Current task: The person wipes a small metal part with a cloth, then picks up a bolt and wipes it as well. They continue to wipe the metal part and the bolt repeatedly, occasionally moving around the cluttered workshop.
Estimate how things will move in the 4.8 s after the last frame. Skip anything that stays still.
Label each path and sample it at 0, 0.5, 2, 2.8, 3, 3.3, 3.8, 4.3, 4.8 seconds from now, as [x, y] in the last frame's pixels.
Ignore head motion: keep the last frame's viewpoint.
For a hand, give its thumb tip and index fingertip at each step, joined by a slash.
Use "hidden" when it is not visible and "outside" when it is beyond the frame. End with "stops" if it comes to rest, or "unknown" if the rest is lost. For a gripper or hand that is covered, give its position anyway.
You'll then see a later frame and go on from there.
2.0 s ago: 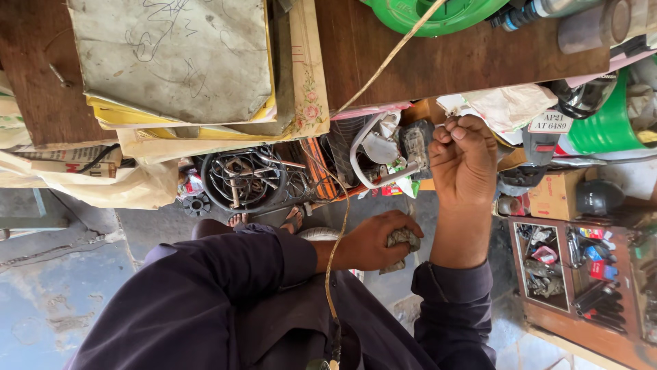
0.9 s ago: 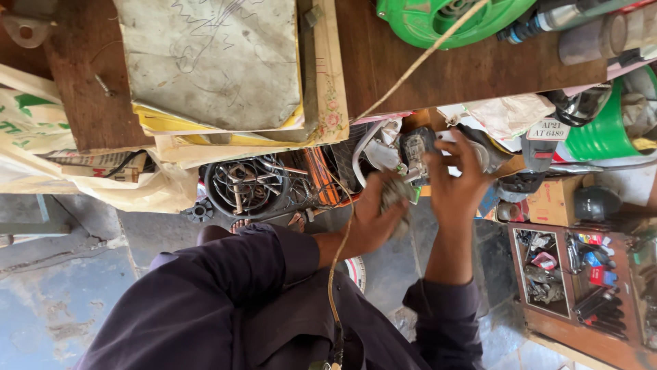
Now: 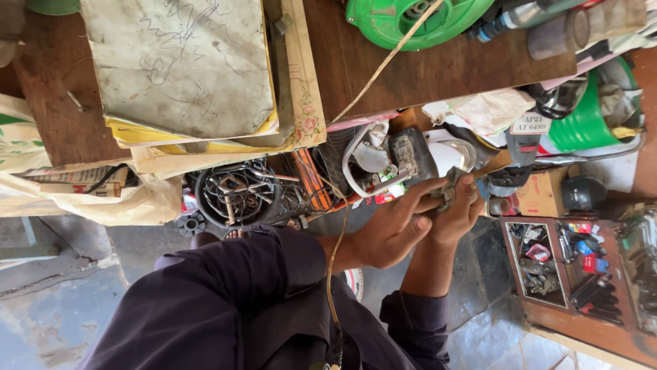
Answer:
grey cloth rag: [446, 190] [416, 188] [405, 216] [416, 226] [407, 246] [406, 254] [415, 221] [449, 203] [427, 207]
left hand: [425, 224]/[440, 182] [424, 182]/[430, 170] [400, 203]/[405, 189] [422, 219]/[423, 206] [413, 256]/[416, 238] [408, 267]/[411, 251] [415, 193]/[428, 195] [456, 233]/[471, 206] [432, 190]/[440, 182]
right hand: [469, 185]/[455, 188] [446, 243]/[412, 187] [563, 277]/[538, 205] [538, 284]/[524, 212] [507, 289]/[478, 211] [483, 297]/[458, 216] [403, 237]/[419, 206] [455, 229]/[459, 203] [500, 260]/[497, 211]

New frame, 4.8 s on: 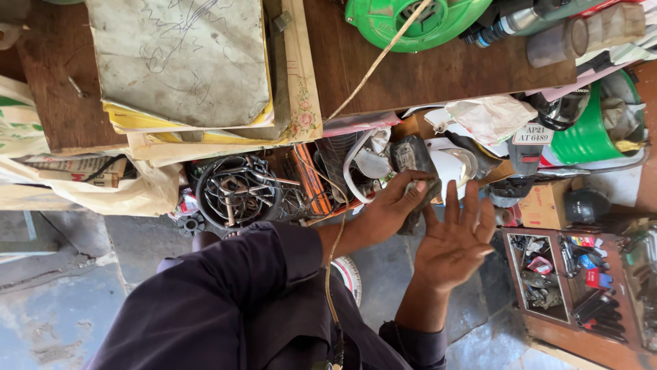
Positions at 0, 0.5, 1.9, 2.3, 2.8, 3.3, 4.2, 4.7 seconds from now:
grey cloth rag: [420, 200] [416, 183] [409, 221] [409, 214] [402, 188] [402, 80] [384, 57] [376, 54]
left hand: [425, 184]/[433, 176] [427, 177]/[432, 169] [410, 234]/[412, 212] [409, 219]/[414, 205] [395, 181]/[413, 175] [397, 212]/[399, 214] [386, 206]/[387, 208] [384, 209]/[385, 212]
right hand: [492, 251]/[489, 203] [521, 241]/[495, 206] [426, 226]/[435, 227] [423, 218]/[432, 212] [414, 179]/[417, 166] [416, 76]/[420, 61] [380, 80]/[390, 36] [377, 79]/[387, 30]

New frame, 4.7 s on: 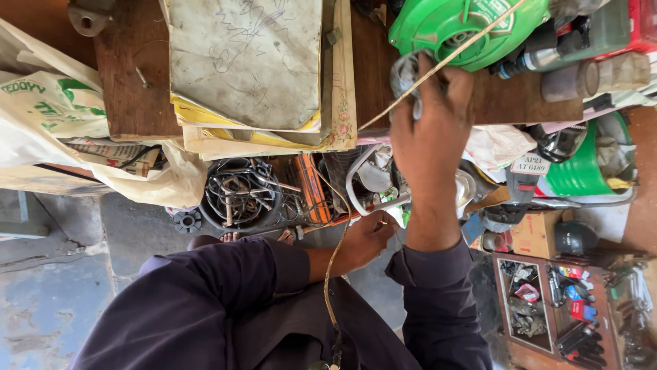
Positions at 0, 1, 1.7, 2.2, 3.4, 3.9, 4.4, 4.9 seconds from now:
grey cloth rag: [409, 79] [417, 89] [386, 230] [407, 196] [464, 200] [477, 186] [503, 178] [536, 167]
left hand: [395, 225]/[394, 229] [390, 223]/[388, 226] [375, 193]/[384, 206] [388, 172]/[392, 169] [489, 204]/[488, 177] [475, 186]/[474, 166] [497, 214]/[502, 191] [481, 181]/[484, 158]
right hand: [407, 102]/[422, 59] [418, 110]/[418, 79] [388, 235]/[393, 192] [416, 209]/[411, 185] [473, 191]/[467, 175] [499, 195]/[492, 171] [535, 168]/[518, 164] [573, 148]/[548, 155]

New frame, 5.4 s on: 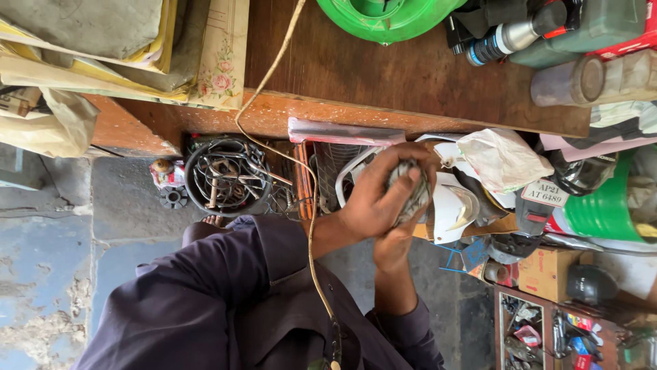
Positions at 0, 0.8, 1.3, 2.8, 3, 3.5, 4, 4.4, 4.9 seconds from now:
grey cloth rag: [409, 191] [439, 217] [430, 200] [405, 191] [408, 188] [404, 179] [391, 168] stops
left hand: [414, 172]/[427, 158] [442, 201]/[443, 203] [423, 180]/[411, 162] [421, 206]/[417, 170] [422, 202]/[425, 171] [423, 195]/[421, 148] [405, 180]/[407, 148] [404, 182]/[406, 154] [401, 181]/[404, 156]
right hand: [410, 234]/[427, 172] [428, 199]/[448, 197] [412, 226]/[432, 233] [432, 213]/[423, 199] [470, 210]/[489, 191] [499, 239]/[566, 204] [458, 198]/[505, 214] [466, 185]/[506, 187] [561, 315]/[613, 280]

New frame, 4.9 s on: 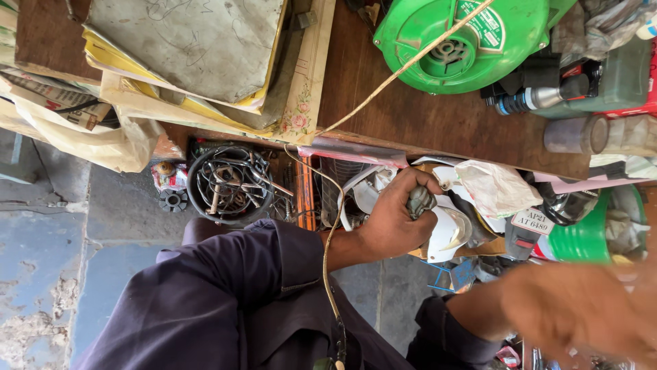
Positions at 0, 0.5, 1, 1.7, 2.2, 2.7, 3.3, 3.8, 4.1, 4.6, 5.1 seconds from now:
grey cloth rag: [421, 201] [418, 198] [406, 220] [431, 192] [414, 192] [414, 203] [431, 204] [452, 257] [435, 264] [396, 241] [296, 262]
left hand: [428, 212]/[434, 191] [426, 209]/[431, 189] [405, 175]/[417, 178] [455, 224]/[451, 179] [432, 175]/[436, 194] [415, 148]/[431, 194] [416, 191]/[443, 180] [452, 302]/[472, 252] [431, 278]/[458, 254] [406, 231]/[414, 242] [317, 262]/[316, 263]
right hand: [569, 345]/[616, 317] [494, 257]/[486, 238] [404, 227]/[414, 204] [427, 220]/[451, 206] [401, 236]/[425, 205] [395, 251]/[409, 214] [431, 234]/[435, 214] [467, 256]/[469, 237] [429, 275]/[421, 257] [367, 296]/[420, 262] [321, 312]/[350, 265]

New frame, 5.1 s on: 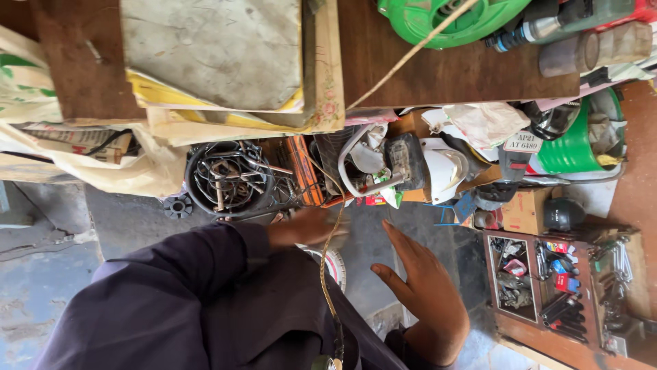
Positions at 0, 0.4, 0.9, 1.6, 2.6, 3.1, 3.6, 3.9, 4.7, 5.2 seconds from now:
grey cloth rag: [326, 232] [299, 230] [284, 230] hidden hidden hidden hidden hidden hidden hidden
left hand: [347, 228]/[344, 229] [321, 214]/[320, 224] [296, 246]/[290, 250] [233, 245]/[219, 239] [217, 238]/[202, 247] [213, 234]/[202, 230] [222, 234]/[214, 230] [223, 232]/[213, 227] [228, 232]/[216, 228] [227, 232]/[218, 225]
right hand: [375, 269]/[388, 223] [336, 275]/[340, 232] outside outside outside outside outside/[318, 360] outside/[349, 275] [467, 259]/[456, 216] [475, 252]/[503, 187]

